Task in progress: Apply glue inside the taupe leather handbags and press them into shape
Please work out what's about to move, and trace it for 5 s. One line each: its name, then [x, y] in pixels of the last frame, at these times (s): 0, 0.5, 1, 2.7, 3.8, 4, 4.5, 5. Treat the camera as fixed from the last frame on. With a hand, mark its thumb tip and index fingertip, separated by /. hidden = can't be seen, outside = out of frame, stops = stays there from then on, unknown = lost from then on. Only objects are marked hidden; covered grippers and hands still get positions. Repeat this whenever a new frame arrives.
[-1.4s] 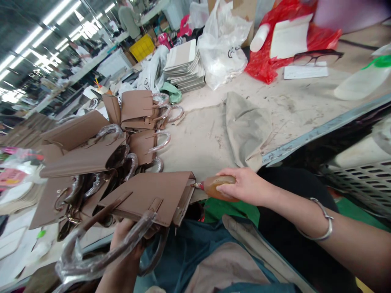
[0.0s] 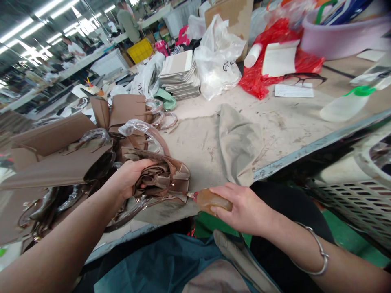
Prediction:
amber glue squeeze bottle with red nozzle: [212, 201] [214, 196] [214, 196] [214, 207] [216, 194] [221, 190] [323, 122] [295, 121]
taupe leather handbag with wrapped handles: [164, 180] [165, 181] [165, 179] hidden [164, 178] [163, 180] [159, 185] [158, 188]
right hand: [214, 208]/[207, 195] [217, 202]/[211, 189] [217, 201]/[210, 188] [219, 211]/[210, 200] [229, 200]/[211, 190] [233, 195]/[217, 183] [318, 124]/[305, 113] [283, 135]/[306, 123]

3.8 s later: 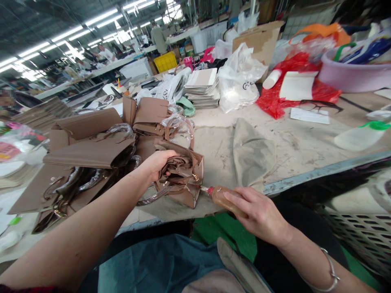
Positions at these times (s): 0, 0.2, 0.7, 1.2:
amber glue squeeze bottle with red nozzle: [227, 199] [232, 195] [338, 147] [310, 143]
taupe leather handbag with wrapped handles: [181, 175] [180, 176] [178, 180] [176, 182]
left hand: [178, 155]/[180, 162] [177, 156]/[178, 162] [174, 159]/[173, 166] [172, 161]/[172, 169]
right hand: [239, 207]/[223, 194] [243, 202]/[230, 188] [333, 148]/[320, 137] [297, 154]/[321, 146]

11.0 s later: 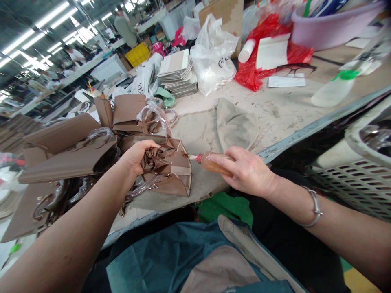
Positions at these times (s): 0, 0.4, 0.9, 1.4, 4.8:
amber glue squeeze bottle with red nozzle: [217, 163] [216, 172] [215, 170] [214, 176] [290, 116]
taupe leather handbag with wrapped handles: [167, 167] [167, 166] [168, 167] [167, 167] [179, 172]
right hand: [224, 170]/[209, 157] [224, 178]/[208, 165] [224, 175]/[209, 162] [223, 182]/[210, 170] [183, 189]/[188, 187]

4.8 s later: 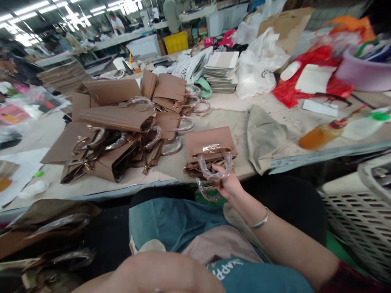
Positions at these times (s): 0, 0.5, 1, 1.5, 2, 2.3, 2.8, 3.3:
taupe leather handbag with wrapped handles: [210, 151] [208, 152] [207, 151] [200, 155] [199, 156] [197, 158] [196, 157] [199, 156]
right hand: [210, 166]/[213, 167] [210, 167]/[211, 168] [207, 165]/[206, 168] [201, 173]/[199, 176] [206, 177]/[208, 177] [217, 173]/[216, 167] [216, 171]/[213, 168] [215, 183]/[211, 172]

